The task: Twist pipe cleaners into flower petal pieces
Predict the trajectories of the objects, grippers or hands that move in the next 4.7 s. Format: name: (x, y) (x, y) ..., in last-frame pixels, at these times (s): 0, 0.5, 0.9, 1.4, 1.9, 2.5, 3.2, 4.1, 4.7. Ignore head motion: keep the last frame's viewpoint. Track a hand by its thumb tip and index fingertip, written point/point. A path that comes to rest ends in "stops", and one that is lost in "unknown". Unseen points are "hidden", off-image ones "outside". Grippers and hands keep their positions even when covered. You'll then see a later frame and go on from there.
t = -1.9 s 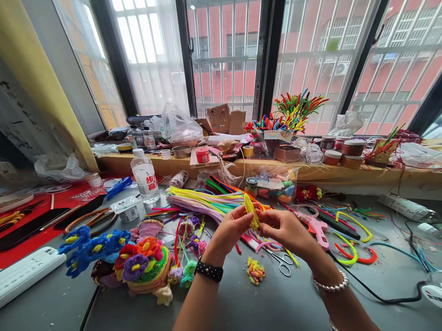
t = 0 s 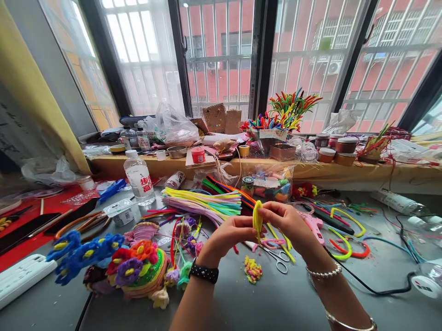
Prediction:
yellow pipe cleaner petal: (258, 217) (257, 218) (263, 215) (262, 209) (264, 207) (265, 208) (267, 206) (266, 206) (259, 203)
left hand: (260, 234)/(267, 228) (260, 234)/(268, 229) (261, 228)/(263, 216) (262, 220)/(258, 209) (253, 213)/(254, 213) (255, 214)/(255, 215) (254, 213)/(252, 219) (255, 210)/(259, 211) (254, 212)/(253, 210)
right hand: (259, 210)/(257, 217) (256, 213)/(254, 215) (262, 209)/(264, 213) (265, 203)/(265, 207) (263, 205)/(260, 203) (258, 216)/(256, 213) (260, 209)/(260, 211) (258, 211)/(254, 214) (253, 211)/(250, 209)

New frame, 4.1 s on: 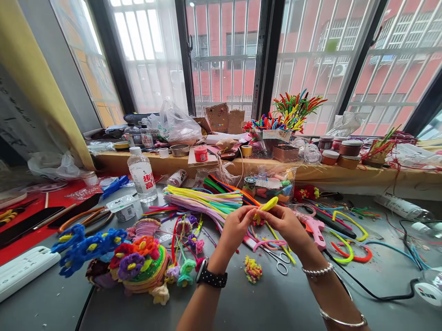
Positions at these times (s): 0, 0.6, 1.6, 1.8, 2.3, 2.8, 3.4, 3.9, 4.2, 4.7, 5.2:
yellow pipe cleaner petal: (268, 206) (261, 203) (258, 207) (255, 205) (256, 204) (259, 200) (263, 201) (265, 202) (267, 204) (266, 203) (261, 197)
left hand: (256, 210)/(260, 211) (256, 212)/(254, 210) (260, 220)/(260, 216) (258, 217)/(255, 213) (256, 214)/(253, 214) (253, 213)/(256, 213) (257, 215)/(258, 215) (257, 214)/(259, 216) (260, 216)/(263, 214) (259, 218)/(262, 210) (250, 210)/(254, 205)
right hand: (260, 211)/(256, 213) (255, 211)/(251, 209) (258, 214)/(258, 216) (258, 212)/(253, 213) (255, 216)/(253, 213) (257, 211)/(254, 210) (259, 207)/(259, 210) (263, 206)/(262, 211) (268, 203)/(265, 208) (267, 202)/(265, 205) (254, 214)/(254, 206)

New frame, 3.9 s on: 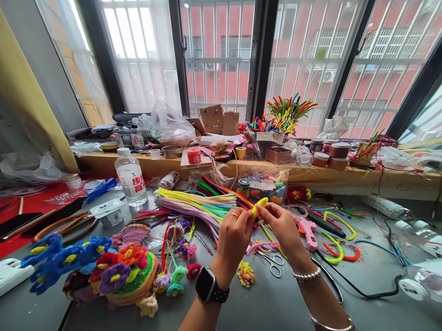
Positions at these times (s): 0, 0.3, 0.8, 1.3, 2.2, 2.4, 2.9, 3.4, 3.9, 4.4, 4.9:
yellow pipe cleaner petal: (260, 205) (261, 207) (261, 206) (255, 201) (258, 204) (261, 207) (266, 216) (267, 216) (265, 211) stops
left hand: (252, 218)/(254, 219) (254, 220)/(257, 218) (254, 222)/(257, 214) (245, 214)/(249, 208) (253, 214)/(256, 213) (255, 215)/(255, 216) (255, 223)/(249, 219) (253, 222)/(257, 224) (260, 223)/(258, 216) (253, 221)/(258, 218) (256, 222)/(259, 232)
right hand: (258, 209)/(257, 214) (262, 206)/(260, 211) (261, 205)/(260, 208) (249, 218)/(249, 210) (255, 221)/(252, 215) (257, 223)/(254, 215) (262, 233)/(251, 222) (261, 227)/(254, 217) (258, 219)/(255, 213) (257, 218)/(254, 211) (258, 224)/(255, 215)

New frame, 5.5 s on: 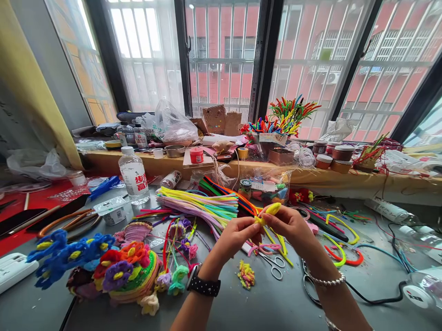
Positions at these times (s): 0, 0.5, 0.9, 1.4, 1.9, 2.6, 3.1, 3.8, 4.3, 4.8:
yellow pipe cleaner petal: (269, 211) (266, 214) (266, 219) (263, 223) (248, 216) (250, 210) (250, 207) (251, 215) (254, 213) (248, 210)
left hand: (263, 225)/(263, 238) (258, 220)/(259, 225) (251, 220)/(255, 223) (251, 220)/(253, 223) (243, 214)/(243, 217) (252, 212)/(253, 217) (249, 212)/(250, 218) (256, 221)/(259, 216) (245, 211)/(251, 208) (247, 211)/(249, 213)
right hand: (264, 217)/(263, 219) (259, 218)/(260, 222) (255, 222)/(260, 225) (255, 220)/(255, 228) (252, 218)/(248, 221) (258, 213)/(254, 219) unknown

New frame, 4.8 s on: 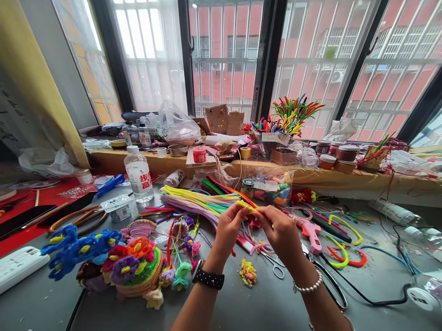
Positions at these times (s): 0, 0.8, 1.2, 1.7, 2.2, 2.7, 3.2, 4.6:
yellow pipe cleaner petal: (250, 209) (243, 208) (244, 209) (258, 212) (262, 221) (259, 215) (261, 219) (265, 216)
left hand: (249, 210)/(252, 212) (252, 212)/(251, 213) (249, 213)/(250, 215) (255, 217)/(256, 218) (264, 230)/(262, 231) (262, 221)/(257, 227) (263, 224)/(256, 230) (256, 214)/(249, 225)
right hand: (257, 215)/(253, 215) (255, 212)/(252, 223) (255, 211)/(253, 225) (265, 215)/(260, 205) (265, 219)/(264, 225) (264, 213)/(262, 220) (266, 214)/(268, 222) (272, 205)/(277, 222)

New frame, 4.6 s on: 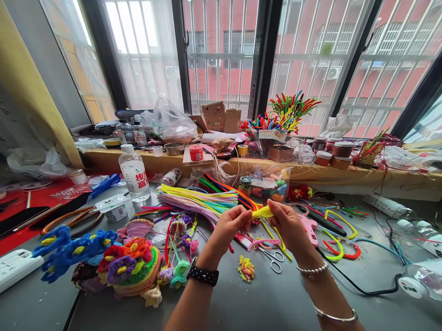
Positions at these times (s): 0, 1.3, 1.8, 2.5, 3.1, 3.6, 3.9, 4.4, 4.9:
yellow pipe cleaner petal: (262, 212) (252, 213) (251, 214) (254, 216) (244, 206) (245, 209) (244, 207) (244, 207) (240, 206)
left hand: (253, 211)/(246, 222) (248, 210)/(246, 213) (252, 218)/(252, 218) (258, 220)/(255, 221) (249, 210)/(246, 210) (247, 208)/(245, 206) (248, 209)/(245, 204) (249, 210)/(243, 200) (248, 210)/(239, 200)
right hand: (269, 202)/(273, 219) (257, 218)/(252, 209) (258, 214)/(258, 217) (257, 211)/(256, 213) (252, 221)/(254, 226) (259, 211)/(256, 213) (258, 209)/(256, 203) (255, 211)/(253, 211) (253, 214)/(247, 214)

